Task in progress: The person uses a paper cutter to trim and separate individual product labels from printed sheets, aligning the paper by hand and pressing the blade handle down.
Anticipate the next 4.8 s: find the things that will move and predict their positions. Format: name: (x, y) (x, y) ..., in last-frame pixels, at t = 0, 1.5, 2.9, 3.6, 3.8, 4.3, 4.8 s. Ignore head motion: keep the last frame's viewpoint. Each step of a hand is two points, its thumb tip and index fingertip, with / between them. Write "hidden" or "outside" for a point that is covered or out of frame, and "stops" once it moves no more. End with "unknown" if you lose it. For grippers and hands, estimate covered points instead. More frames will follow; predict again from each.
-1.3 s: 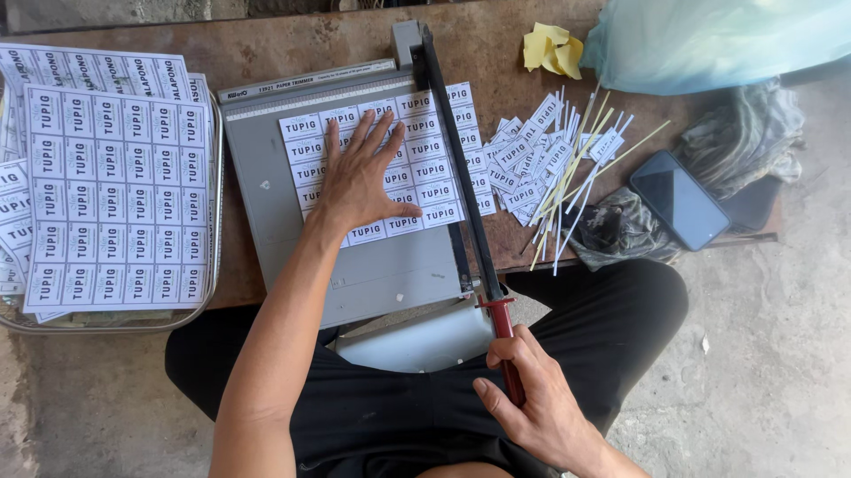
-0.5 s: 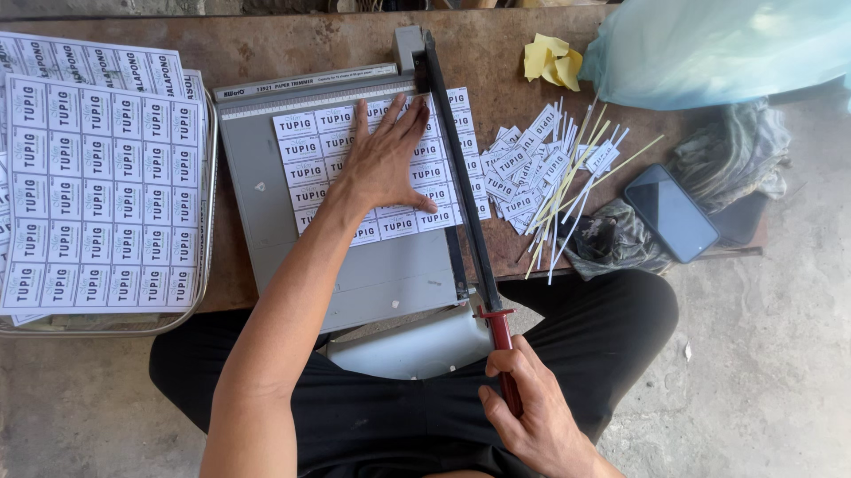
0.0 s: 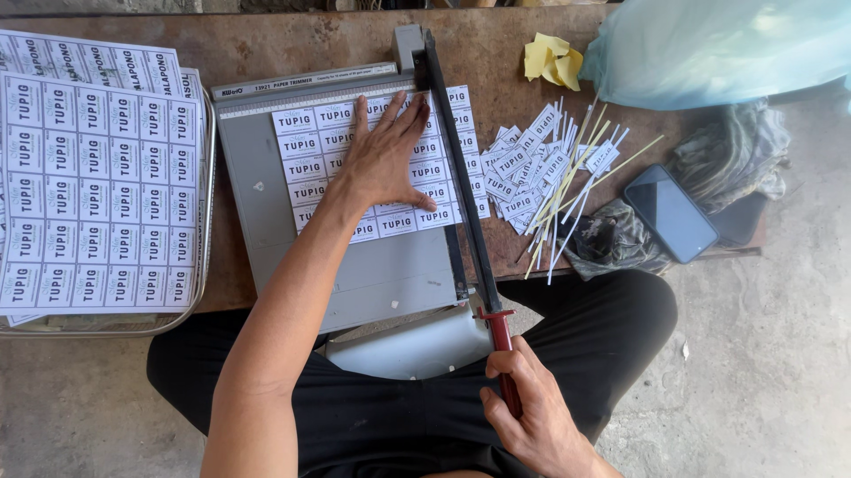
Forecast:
paper cutter blade arm with red handle: (483, 271) (470, 252) (494, 262) (493, 264) (493, 265) (487, 267) (486, 268)
white TUPIG label sheet: hidden (375, 165) (399, 151) stops
right hand: (486, 395)/(490, 372) (478, 368)/(478, 352) (507, 385)/(505, 362) (505, 392)/(502, 365) (505, 392)/(501, 365) (495, 390)/(492, 366) (490, 391)/(490, 369)

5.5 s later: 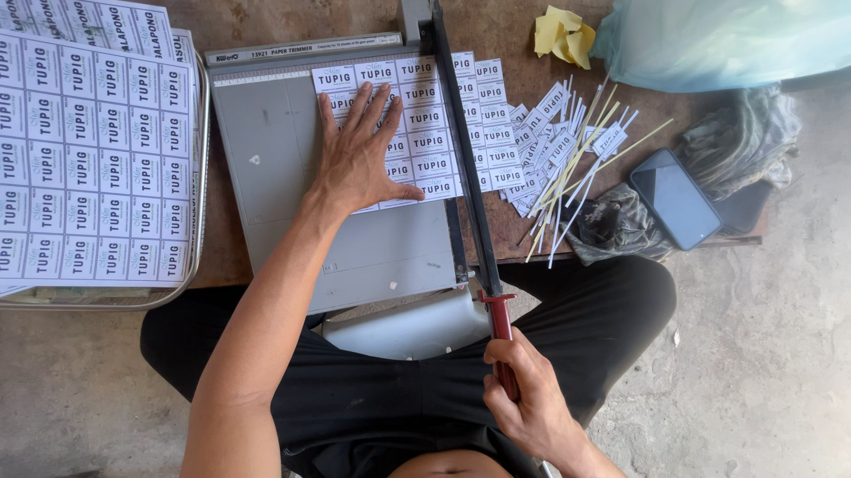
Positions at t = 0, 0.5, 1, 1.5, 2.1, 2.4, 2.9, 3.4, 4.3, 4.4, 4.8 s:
paper cutter blade arm with red handle: (487, 258) (473, 244) (472, 244) (499, 258) (494, 254) (495, 254) (498, 254) (496, 255) (494, 254) (494, 255) (478, 243)
white TUPIG label sheet: (402, 131) (386, 135) (389, 133) (392, 132) (423, 122) (424, 122) (424, 121) (423, 122) (423, 122) (424, 122) (411, 125)
right hand: (490, 380)/(489, 357) (478, 356)/(479, 339) (474, 358)/(476, 340) (491, 384)/(495, 350) (494, 384)/(497, 358) (495, 385)/(498, 359) (499, 388)/(503, 358) (496, 385)/(497, 360) (495, 384)/(497, 359) (497, 383)/(496, 358) (483, 357)/(486, 345)

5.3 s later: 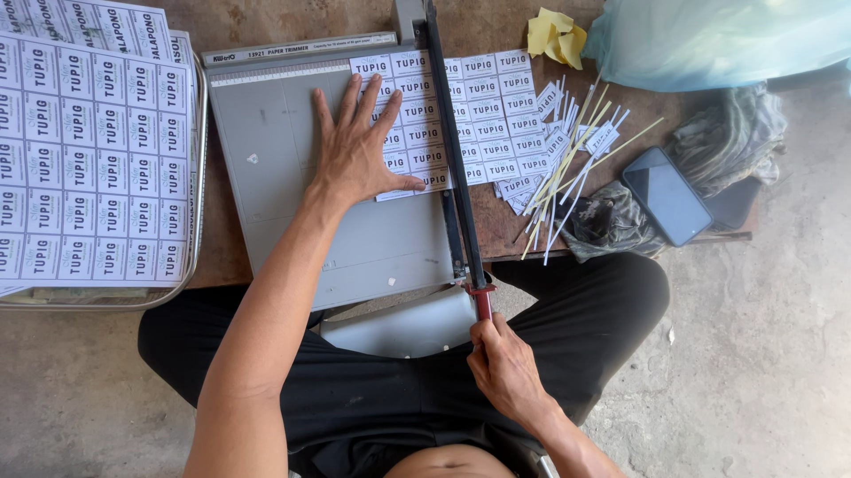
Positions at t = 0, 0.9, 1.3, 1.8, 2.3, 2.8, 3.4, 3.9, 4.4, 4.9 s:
paper cutter blade arm with red handle: (472, 239) (507, 242) (494, 248) (494, 249) (490, 249) (490, 249) (475, 238) (474, 238) (472, 239) (503, 239)
white TUPIG label sheet: (403, 125) (412, 122) (434, 119) (437, 119) (438, 118) (437, 118) (426, 122) (423, 121) (422, 122) (428, 117)
left hand: (422, 198)/(397, 96) (414, 193)/(381, 98) (431, 192)/(405, 93) (436, 188)/(410, 91) (436, 191)/(411, 93) (437, 193)/(406, 92) (436, 197)/(405, 92) (435, 196)/(404, 91) (435, 196)/(405, 92) (487, 221)/(482, 202)
right hand: (477, 349)/(479, 337) (530, 397)/(515, 341) (494, 372)/(500, 352) (498, 374)/(500, 352) (493, 367)/(496, 352) (493, 368)/(494, 352) (483, 358)/(488, 344) (482, 353)/(484, 340) (481, 350)/(481, 338) (547, 427)/(516, 347)

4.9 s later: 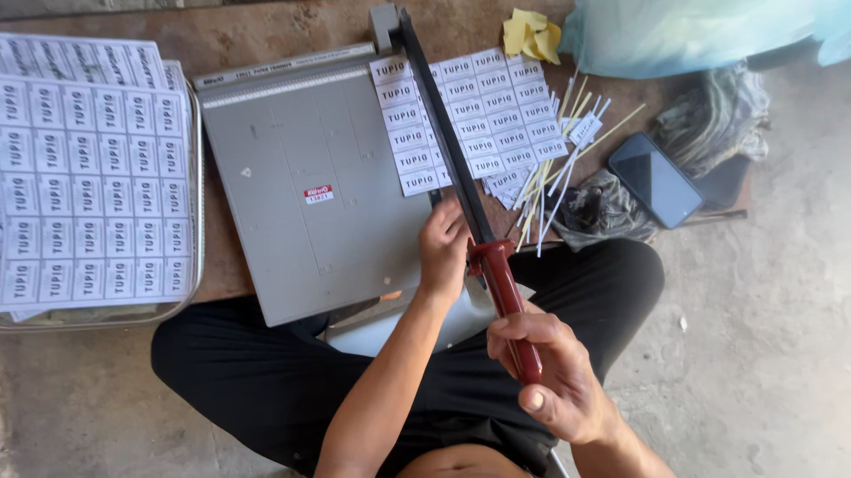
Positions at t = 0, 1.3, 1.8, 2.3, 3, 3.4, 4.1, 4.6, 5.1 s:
paper cutter blade arm with red handle: (481, 231) (476, 239) (473, 239) (470, 242) (471, 243) (454, 237) (481, 237) stops
white TUPIG label sheet: (411, 126) (383, 175) (381, 165) (383, 164) (382, 162) (372, 164) (362, 167) stops
bunch of cut yellow-backed labels: hidden hidden hidden hidden hidden (446, 158) (444, 172) (440, 178) (441, 189)
left hand: (474, 221)/(469, 204) (384, 208)/(339, 139) (381, 200)/(341, 130) (383, 199)/(341, 127) (386, 205)/(336, 125) (386, 206)/(337, 127) (366, 180)/(313, 125) stops
right hand: (532, 405)/(502, 333) (490, 353)/(491, 313) (487, 357)/(487, 319) (486, 358)/(485, 322) (486, 357)/(484, 320) (460, 333)/(459, 313) (444, 248)/(481, 221) (442, 196)/(460, 187) (436, 213)/(464, 193)

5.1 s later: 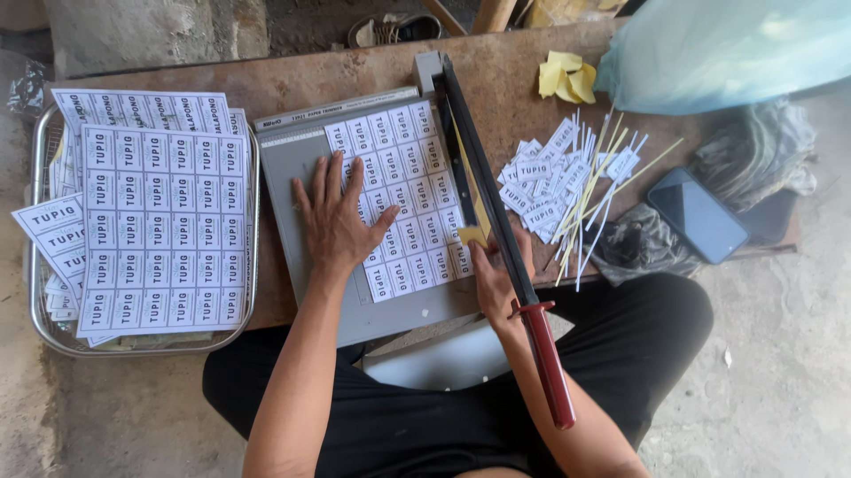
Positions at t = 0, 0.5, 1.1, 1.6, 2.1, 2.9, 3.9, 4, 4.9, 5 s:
paper cutter blade arm with red handle: (519, 274) (519, 274) (519, 274) (519, 274) (519, 274) (519, 274) (512, 279) (512, 278) (496, 265) (491, 258)
white TUPIG label sheet: (399, 200) (401, 202) (403, 201) (402, 203) (408, 210) (418, 210) (433, 196) (433, 194) (431, 194) (422, 193)
bunch of cut yellow-backed labels: (475, 220) (473, 204) (461, 168) (455, 159) (525, 186) (527, 180) (527, 180) (527, 180) hidden hidden
left hand: (400, 210)/(357, 162) (398, 210)/(360, 163) (399, 214)/(363, 163) (397, 213)/(360, 164) (397, 221)/(369, 170) (412, 236)/(380, 165) (434, 224)/(397, 155) stops
right hand: (471, 244)/(498, 226) (470, 221)/(483, 218) (474, 196)/(483, 188) (462, 173)/(473, 171) (513, 194)/(535, 173) (542, 248)/(551, 212) (527, 406)/(519, 359) (527, 406)/(519, 359) (505, 369)/(504, 343) (498, 368)/(496, 344)

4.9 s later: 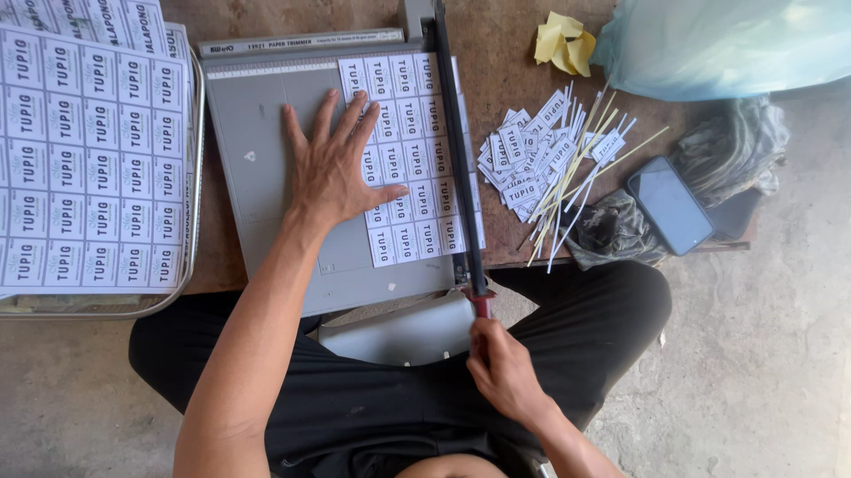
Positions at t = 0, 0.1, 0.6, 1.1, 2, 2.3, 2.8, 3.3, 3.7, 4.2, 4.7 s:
paper cutter blade arm with red handle: (472, 244) (466, 236) (498, 255) (498, 255) (498, 255) (498, 255) (498, 255) (494, 258) (485, 259) stops
bunch of cut yellow-backed labels: hidden (462, 172) (462, 172) (456, 170) (476, 137) (498, 143) (491, 135) stops
left hand: (406, 201)/(374, 109) (403, 199)/(370, 108) (407, 191)/(363, 100) (407, 183)/(363, 98) (395, 179)/(365, 106) (399, 178)/(363, 105) (401, 189)/(375, 116) (418, 180)/(382, 103) (418, 180)/(384, 104) (419, 191)/(384, 103) (418, 191)/(385, 103)
right hand: (472, 352)/(473, 326) (465, 349)/(464, 326) (501, 252)/(517, 226) (453, 224)/(473, 205) (465, 139)/(479, 133) (474, 160)/(487, 126) (494, 179)/(501, 134) (491, 391)/(488, 334) (484, 383)/(483, 343) (487, 379)/(486, 339) (489, 383)/(490, 341)

